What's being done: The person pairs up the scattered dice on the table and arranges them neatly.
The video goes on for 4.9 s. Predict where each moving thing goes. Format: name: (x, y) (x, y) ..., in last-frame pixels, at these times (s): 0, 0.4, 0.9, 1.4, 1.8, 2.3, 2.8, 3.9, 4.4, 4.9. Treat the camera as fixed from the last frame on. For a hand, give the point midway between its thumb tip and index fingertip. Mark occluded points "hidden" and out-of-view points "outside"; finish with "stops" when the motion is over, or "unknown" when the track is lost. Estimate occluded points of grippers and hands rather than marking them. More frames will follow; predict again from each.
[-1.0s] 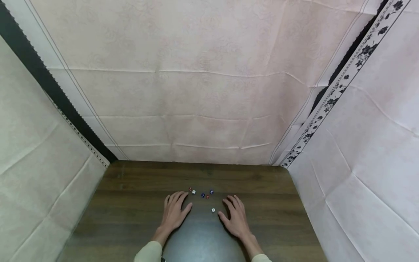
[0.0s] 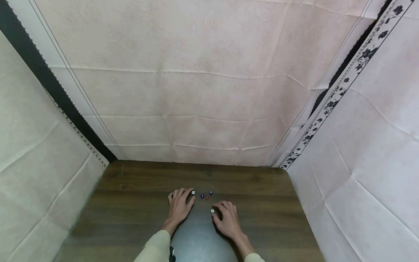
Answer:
white die: (213, 211) (213, 211) (212, 211) (212, 214) (209, 218) stops
white die: (193, 193) (194, 193) (193, 193) (193, 194) (194, 194) (194, 194) (194, 194) (192, 197) (194, 205) (200, 215)
left hand: (192, 193) (192, 193) (192, 194) (192, 194) (192, 194) (193, 194) (192, 195) (191, 199) (193, 207) (199, 216)
right hand: (212, 210) (211, 210) (211, 211) (210, 214) (207, 219) stops

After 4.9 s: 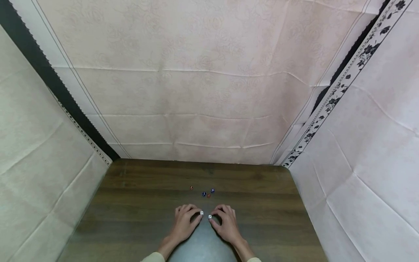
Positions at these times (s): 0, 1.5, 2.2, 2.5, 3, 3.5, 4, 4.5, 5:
right hand: (208, 218) (208, 218) (208, 218) (208, 218) (208, 218) (209, 217) (212, 206) (213, 196) (212, 191)

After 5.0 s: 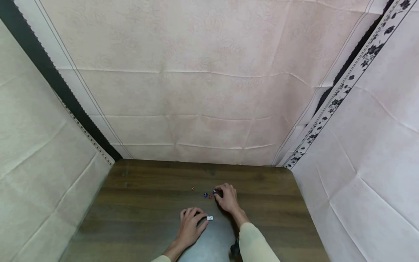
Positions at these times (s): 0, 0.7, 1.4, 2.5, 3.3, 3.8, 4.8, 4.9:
blue die: (215, 191) (215, 192) (215, 194) (212, 209) stops
right hand: (213, 191) (213, 192) (213, 195) (211, 210) stops

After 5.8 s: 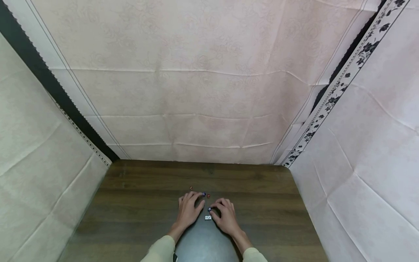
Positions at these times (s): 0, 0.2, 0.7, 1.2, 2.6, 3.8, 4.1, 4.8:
blue die: (204, 194) (204, 194) (204, 194) (204, 194) (204, 196) (206, 208) stops
left hand: (202, 198) (203, 196) (203, 195) (202, 196) (202, 198) (205, 209) stops

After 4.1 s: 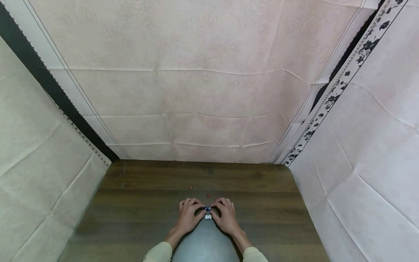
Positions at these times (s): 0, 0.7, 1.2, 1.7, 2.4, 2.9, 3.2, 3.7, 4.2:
right hand: (208, 209) (208, 209) (208, 209) (208, 209) (214, 202) (209, 195) stops

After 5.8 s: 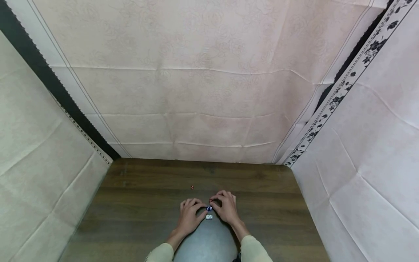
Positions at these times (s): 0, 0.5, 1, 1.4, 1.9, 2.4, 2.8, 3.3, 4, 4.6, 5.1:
small red die: (192, 187) (192, 187) (192, 187) (192, 187) (192, 187) (192, 187) (192, 187) (193, 188) (202, 199) (206, 201) (208, 201)
left hand: (206, 210) (206, 209) (202, 210) (195, 200) (191, 189) (191, 187) (192, 187) (192, 189) (201, 199) (205, 202) (207, 202)

